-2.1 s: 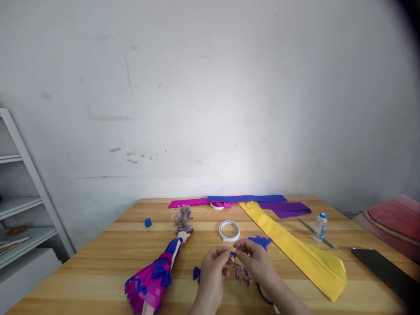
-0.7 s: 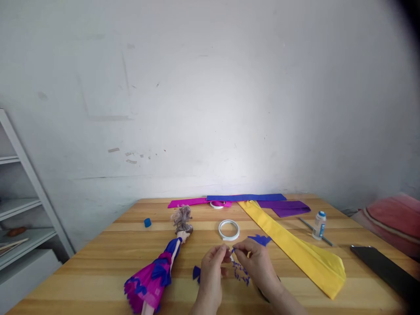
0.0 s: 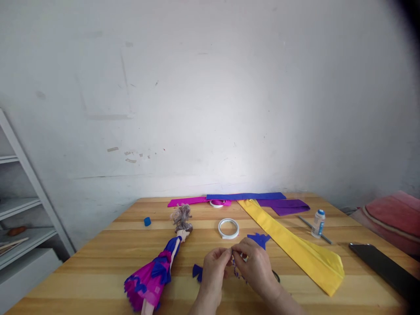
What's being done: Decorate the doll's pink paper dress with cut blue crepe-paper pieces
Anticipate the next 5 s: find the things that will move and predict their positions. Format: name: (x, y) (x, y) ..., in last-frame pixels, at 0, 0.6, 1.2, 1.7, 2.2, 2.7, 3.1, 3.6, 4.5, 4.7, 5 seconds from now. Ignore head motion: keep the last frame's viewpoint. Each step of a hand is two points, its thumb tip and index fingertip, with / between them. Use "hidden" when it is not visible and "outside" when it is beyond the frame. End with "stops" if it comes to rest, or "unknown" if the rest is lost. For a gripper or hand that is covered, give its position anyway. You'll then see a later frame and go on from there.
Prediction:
doll in pink and blue paper dress: (161, 263) (161, 263) (161, 263) (161, 263) (161, 263) (158, 273) (156, 273) (152, 276) stops
small blue crepe-paper petal: (232, 251) (231, 252) (231, 253) (233, 254) (189, 279) (153, 301) (151, 301) (150, 303) (146, 310) (146, 305) (146, 304)
left hand: (231, 249)/(232, 256) (229, 249)/(229, 255) (232, 250)/(231, 257) (233, 251)/(233, 259) outside/(98, 313) (129, 303)/(134, 297) (131, 302)/(130, 296) (132, 301)/(128, 297) outside/(144, 308) outside/(143, 303) outside/(135, 310)
right hand: (237, 251)/(231, 255) (238, 251)/(232, 255) (238, 252)/(233, 261) (238, 253)/(235, 262) (193, 281)/(189, 287) (159, 299)/(151, 306) (160, 299)/(153, 305) (158, 306)/(149, 312) (155, 311)/outside (158, 301)/(151, 310) (157, 300)/(153, 307)

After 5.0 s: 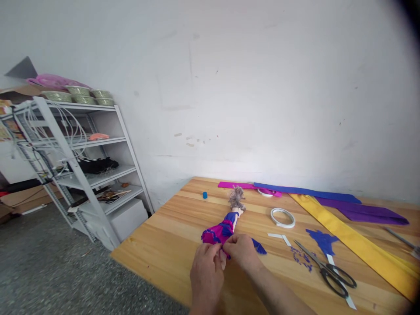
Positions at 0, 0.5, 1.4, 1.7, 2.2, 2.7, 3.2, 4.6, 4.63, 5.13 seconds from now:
doll in pink and blue paper dress: (224, 230) (224, 231) (226, 231) (226, 231) (226, 231) (227, 231) (227, 231) (229, 230) (229, 230) (234, 232)
left hand: (218, 254)/(220, 247) (211, 248)/(209, 243) (225, 243)/(226, 241) (229, 242)/(228, 242) (224, 242)/(225, 242) (225, 245)/(228, 242) (225, 246)/(227, 243) (224, 240)/(224, 238) (224, 240)/(224, 238) (218, 254)/(222, 255)
right hand: (227, 248)/(225, 252) (231, 249)/(226, 252) (237, 251)/(231, 255) (235, 248)/(230, 251) (236, 250)/(231, 253) (235, 249)/(230, 252) (235, 250)/(232, 256) (240, 262)/(226, 244) (240, 262)/(226, 244) (252, 269)/(240, 251)

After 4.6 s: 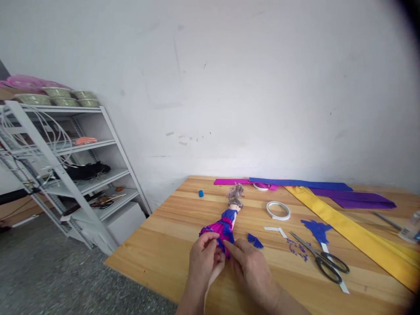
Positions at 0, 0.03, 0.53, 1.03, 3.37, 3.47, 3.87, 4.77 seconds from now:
doll in pink and blue paper dress: (224, 228) (224, 228) (229, 230) (229, 229) (209, 220) stops
left hand: (220, 239)/(220, 237) (219, 239)/(220, 237) (214, 253)/(218, 254) (226, 259)/(232, 263) unknown
right hand: (237, 259)/(222, 242) (237, 259)/(222, 242) (248, 265)/(236, 248) (248, 278)/(234, 254) (325, 222)/(318, 220) (327, 227)/(323, 229) (335, 235)/(329, 236) (325, 218)/(319, 217)

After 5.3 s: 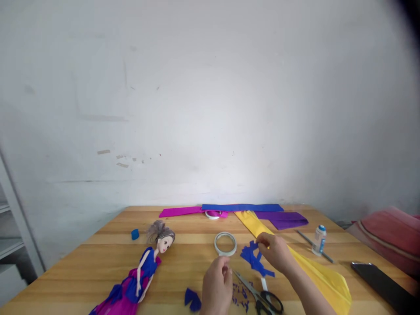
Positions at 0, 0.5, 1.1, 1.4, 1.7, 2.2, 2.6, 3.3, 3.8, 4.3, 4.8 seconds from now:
black-handled scissors: (258, 297) (258, 297) (258, 297) (258, 297) (258, 297) (258, 297) (259, 294) (255, 275) (251, 268) (252, 269) (255, 269)
short blue crepe-paper strip: hidden hidden (261, 255) (246, 289) (238, 272) (227, 265) (222, 261) (216, 256) (219, 263) stops
left hand: (228, 268)/(232, 261) (229, 269)/(233, 263) (234, 268)/(235, 261) (243, 268)/(246, 273) (240, 269)/(237, 272) (231, 261)/(229, 263) (224, 257)/(222, 258) (219, 257)/(217, 253) stops
right hand: (265, 246)/(258, 246) (276, 259)/(262, 251) (268, 258)/(259, 254) (258, 280)/(245, 273) (273, 263)/(263, 258) (273, 263)/(267, 264) (275, 312)/(263, 293) (264, 284)/(259, 278) (252, 279)/(249, 271) (250, 281)/(252, 278) (253, 278)/(254, 274)

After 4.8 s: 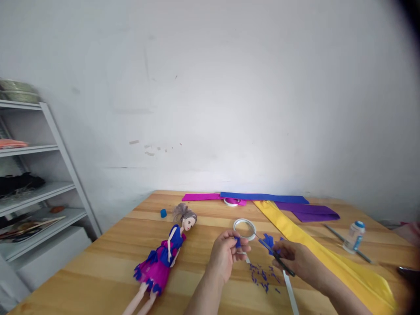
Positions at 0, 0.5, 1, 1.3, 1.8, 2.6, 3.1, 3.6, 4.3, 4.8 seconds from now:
black-handled scissors: (274, 255) (275, 256) (274, 257) (274, 258) (275, 258) (276, 261) (276, 261) (275, 262) (285, 264) (291, 278)
short blue crepe-paper strip: (238, 243) (238, 241) (241, 242) (243, 243) (244, 245) (245, 248) (246, 249) (248, 251) (233, 240) (229, 238)
left hand: (238, 241)/(237, 236) (237, 234)/(238, 236) (242, 241)/(241, 231) (244, 243)/(244, 233) (244, 244)/(246, 234) (244, 247)/(248, 234) (245, 247)/(249, 234) (247, 250)/(251, 234) (236, 240)/(234, 235) (232, 238)/(231, 234)
right hand: (273, 261)/(274, 258) (283, 265)/(278, 266) (281, 262)/(278, 267) (282, 263)/(280, 268) (282, 263)/(280, 268) (283, 265)/(281, 270) (283, 265)/(281, 270) (281, 265)/(281, 272) (297, 271)/(291, 268) (308, 283)/(297, 277)

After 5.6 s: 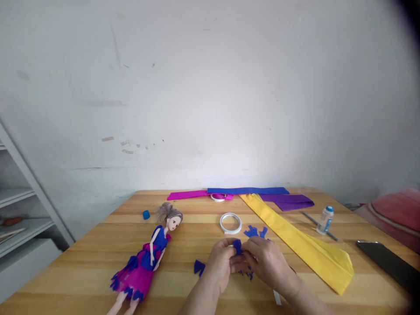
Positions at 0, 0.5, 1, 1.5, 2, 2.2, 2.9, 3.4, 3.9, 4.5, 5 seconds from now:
black-handled scissors: hidden hidden hidden (269, 265) (269, 262) (273, 258) (246, 250) (244, 250) (243, 249) (246, 251) (249, 254)
short blue crepe-paper strip: (237, 247) (224, 240) (233, 243) (230, 240) (224, 237) (223, 233) (224, 233) (228, 236) (229, 237) (227, 239) (227, 244)
small blue crepe-paper rectangle: hidden (251, 248) (239, 247) (246, 248) (246, 248) (246, 248) (246, 248) hidden hidden hidden hidden
left hand: (241, 249)/(238, 242) (228, 239)/(226, 237) (238, 245)/(238, 238) (232, 240)/(231, 241) (225, 236)/(223, 235) (223, 234)/(220, 234) (225, 233)/(222, 233) (230, 235)/(227, 237) (229, 236)/(227, 237) (227, 239)/(226, 237) (229, 244)/(229, 243)
right hand: (248, 251)/(244, 255) (259, 244)/(256, 248) (247, 247)/(243, 250) (274, 260)/(268, 256) (289, 279)/(277, 264) (286, 268)/(274, 259) (244, 263)/(244, 253) (241, 263)/(241, 255) (242, 264)/(240, 255) (246, 265)/(245, 257) (252, 269)/(249, 262)

